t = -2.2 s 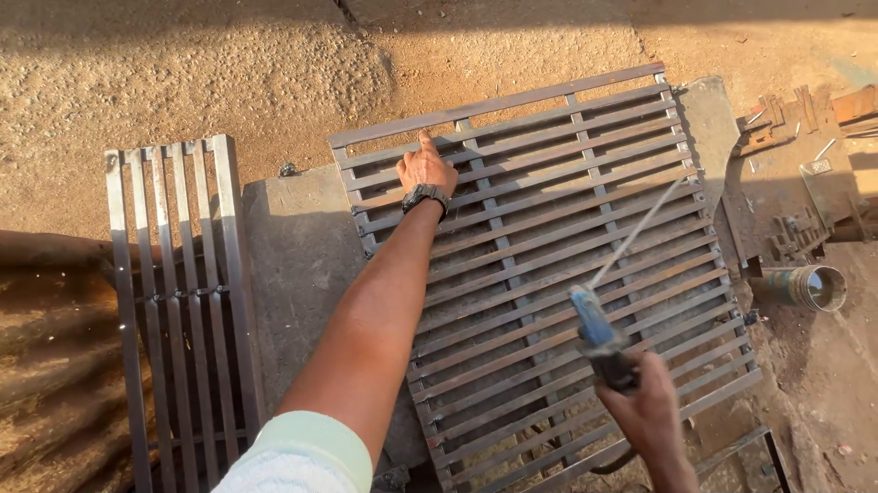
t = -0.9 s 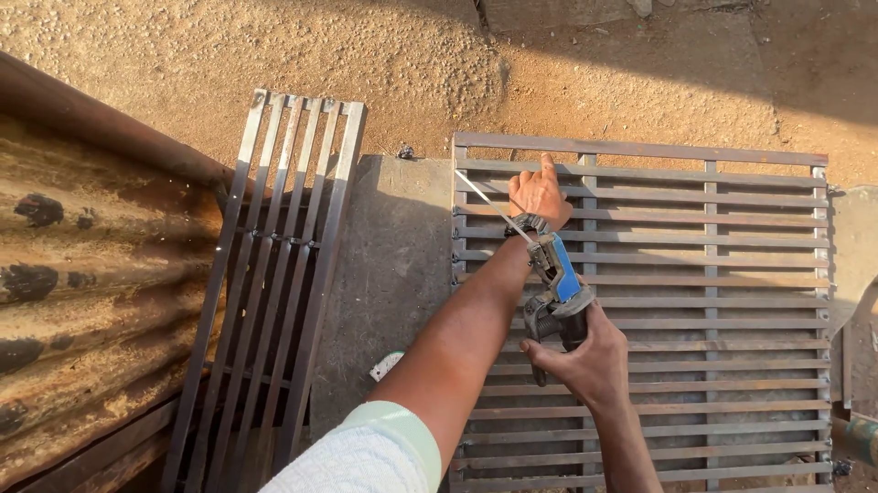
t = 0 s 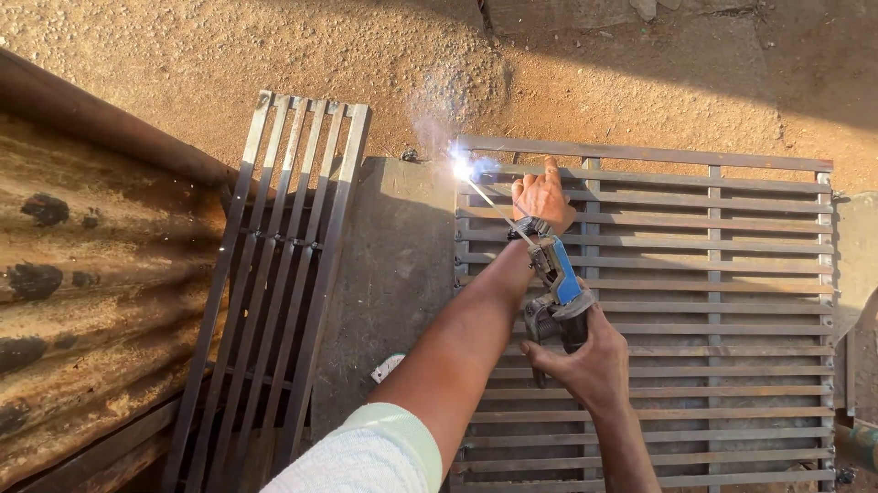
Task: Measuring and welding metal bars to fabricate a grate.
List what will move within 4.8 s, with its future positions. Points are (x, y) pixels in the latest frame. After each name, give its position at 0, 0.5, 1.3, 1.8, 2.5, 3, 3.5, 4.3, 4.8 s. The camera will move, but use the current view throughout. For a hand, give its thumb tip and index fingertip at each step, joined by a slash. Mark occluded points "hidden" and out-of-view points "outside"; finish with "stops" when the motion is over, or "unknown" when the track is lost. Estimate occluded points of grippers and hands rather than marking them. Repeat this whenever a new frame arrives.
blue and black electrode holder with welding rod: (564, 293) (579, 313) (570, 309) (569, 309) (631, 337) outside outside outside outside
left hand: (565, 202)/(545, 157) (563, 198)/(543, 155) (564, 199)/(544, 155) (563, 201)/(545, 155) (563, 197)/(544, 148) (561, 187)/(545, 138) (561, 328)/(589, 289) (571, 369)/(600, 333) (594, 436)/(616, 376)
right hand: (527, 346)/(570, 282) (539, 368)/(573, 316) (533, 368)/(576, 302) (533, 365)/(576, 298) (574, 377)/(615, 343) outside outside outside outside

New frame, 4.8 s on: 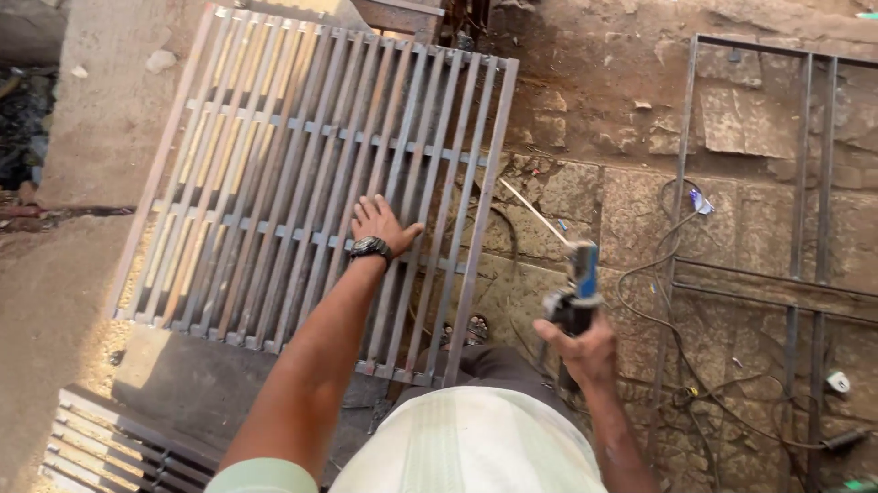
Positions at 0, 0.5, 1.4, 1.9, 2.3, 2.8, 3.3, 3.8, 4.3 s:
blue and black electrode holder with welding rod: (580, 292) (553, 252) (546, 250) (544, 249) (550, 247) (522, 250) (520, 251) (515, 253) (515, 246)
left hand: (422, 225)/(375, 195) (456, 226)/(390, 200) (459, 232)/(408, 207) (458, 231)/(409, 209) (458, 229)/(406, 207) (451, 229)/(415, 211) stops
right hand: (541, 323)/(568, 305) (512, 281)/(538, 267) (504, 280)/(531, 264) (504, 281)/(531, 264) (507, 275)/(534, 262) (482, 284)/(515, 266) (480, 283)/(512, 265) (478, 285)/(514, 266) (476, 280)/(507, 266)

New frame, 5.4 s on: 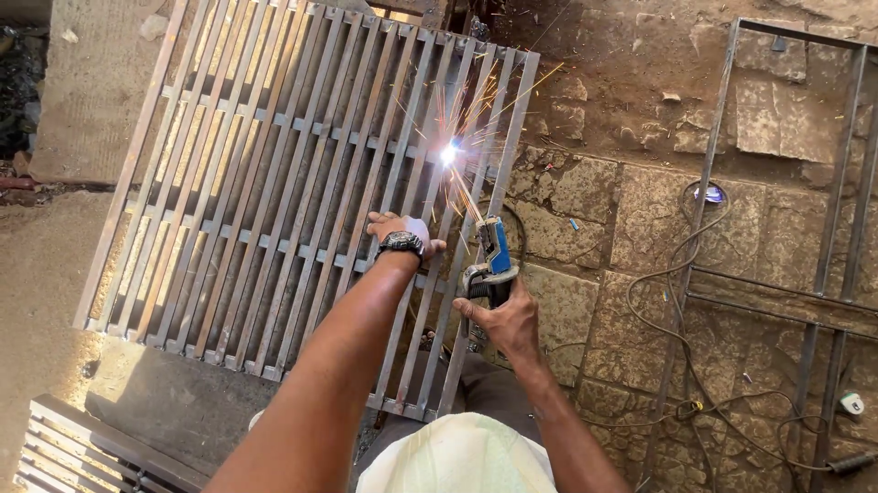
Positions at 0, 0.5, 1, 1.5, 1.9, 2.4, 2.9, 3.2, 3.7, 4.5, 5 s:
blue and black electrode holder with welding rod: (497, 266) (516, 265) (502, 257) (489, 251) (483, 252) (483, 253) (485, 246) (479, 248) (480, 245) (465, 234) (458, 234)
left hand: (445, 246)/(408, 225) (443, 244)/(404, 222) (444, 245)/(405, 224) (408, 242)/(386, 213) (407, 255)/(386, 209) (402, 258)/(387, 214) (397, 254)/(389, 234) (393, 254)/(384, 233) (396, 251)/(384, 219) (398, 254)/(387, 208) (399, 257)/(385, 208)
right hand: (456, 304)/(492, 275) (472, 297)/(504, 278) (458, 295)/(487, 275) (448, 290)/(478, 266) (443, 292)/(475, 265) (444, 293)/(479, 267) (444, 285)/(480, 261) (440, 287)/(473, 258) (442, 285)/(474, 258) (427, 275)/(462, 248) (421, 275)/(456, 246)

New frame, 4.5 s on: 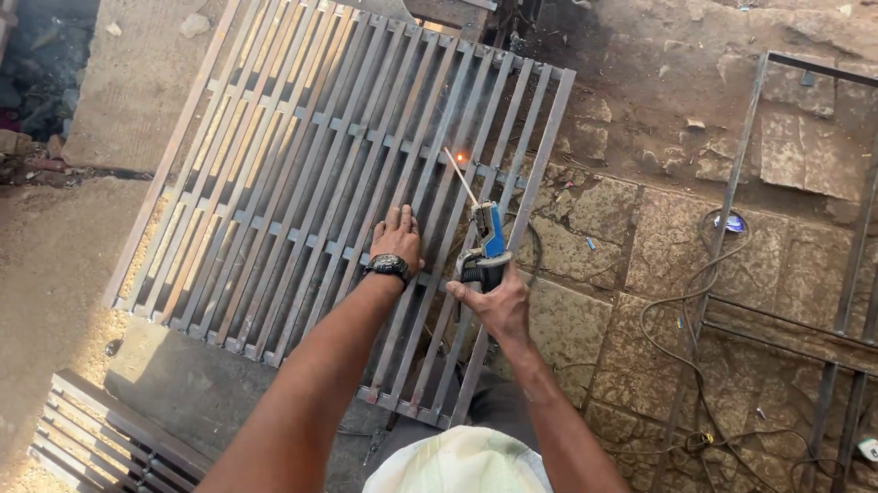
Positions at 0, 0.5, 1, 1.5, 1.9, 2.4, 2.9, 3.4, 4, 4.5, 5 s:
blue and black electrode holder with welding rod: (490, 251) (482, 250) (480, 250) (483, 239) (471, 235) (467, 232) (466, 233) (466, 224) (448, 221) (443, 222) (439, 221)
left hand: (419, 263)/(412, 217) (420, 267)/(411, 218) (420, 265)/(411, 217) (416, 254)/(413, 213) (406, 233)/(418, 215) (405, 237)/(418, 219) (407, 255)/(416, 215) (408, 256)/(421, 217) (389, 242)/(367, 198) (369, 226)/(338, 198) (374, 226)/(343, 199)
right hand: (449, 289)/(485, 264) (442, 288)/(479, 262) (442, 288)/(479, 261) (439, 275)/(470, 252) (429, 272)/(463, 248) (427, 271)/(459, 245) (425, 270)/(458, 245) (421, 263)/(457, 243) (408, 260)/(442, 241) (402, 262)/(437, 241) (401, 261)/(434, 240)

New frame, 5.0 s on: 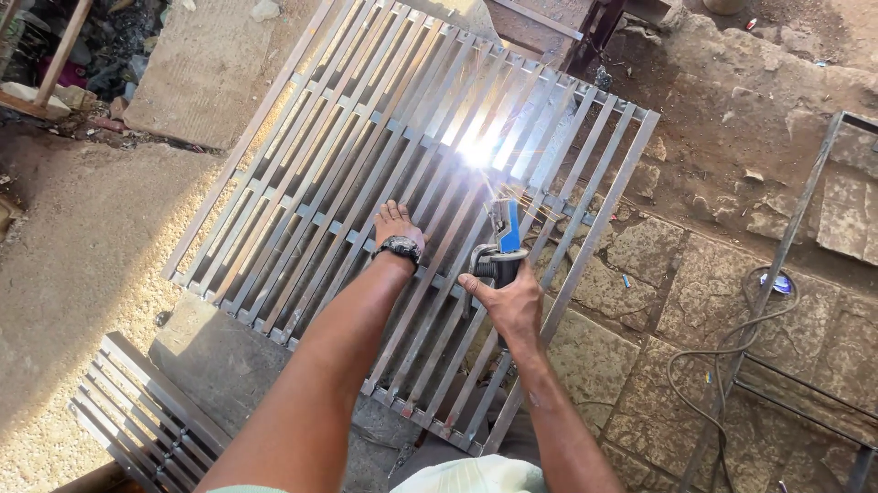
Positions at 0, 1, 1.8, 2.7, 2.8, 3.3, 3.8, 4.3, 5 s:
blue and black electrode holder with welding rod: (506, 246) (524, 244) (490, 233) (486, 229) (487, 229) (476, 215) (468, 220) stops
right hand: (463, 281)/(496, 264) (480, 273)/(505, 259) (440, 261)/(473, 253) (440, 259)/(472, 251) (440, 258)/(473, 250) (432, 238)/(455, 235) (424, 245)/(451, 235) stops

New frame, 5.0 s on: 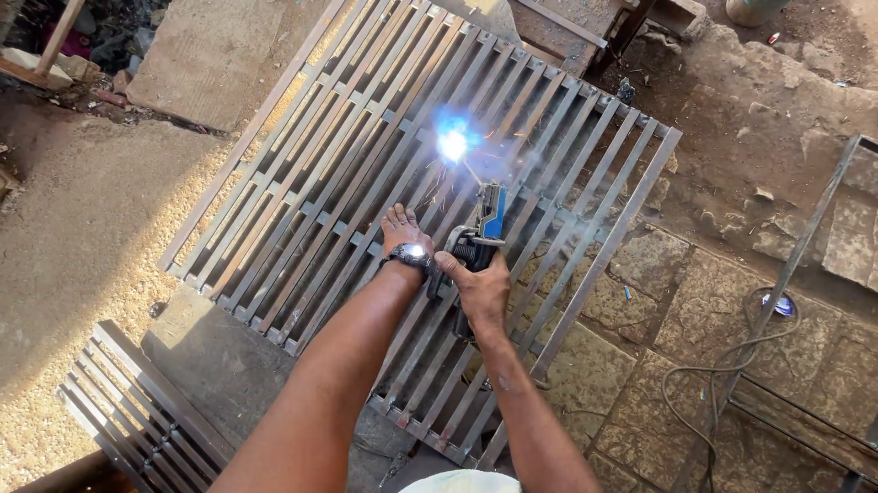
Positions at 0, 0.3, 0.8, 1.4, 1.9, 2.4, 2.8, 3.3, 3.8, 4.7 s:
blue and black electrode holder with welding rod: (487, 233) (503, 224) (486, 225) (481, 224) (462, 226) (459, 226) (457, 226) (456, 215) (443, 215) (440, 215)
left hand: (428, 238)/(407, 207) (430, 237)/(407, 206) (432, 237)/(413, 209) (410, 226)/(389, 196) (412, 227)/(393, 197) (412, 233)/(394, 198) (409, 238)/(394, 197) (405, 241)/(392, 196) (406, 231)/(395, 199) (406, 232)/(397, 199)
right hand: (440, 256)/(467, 248) (458, 245)/(475, 241) (440, 245)/(460, 242) (435, 252)/(463, 247) (415, 256)/(450, 241) (413, 257)/(451, 243) (411, 256)/(450, 239) (409, 237)/(433, 237) (396, 241)/(427, 235) (394, 243)/(429, 233)

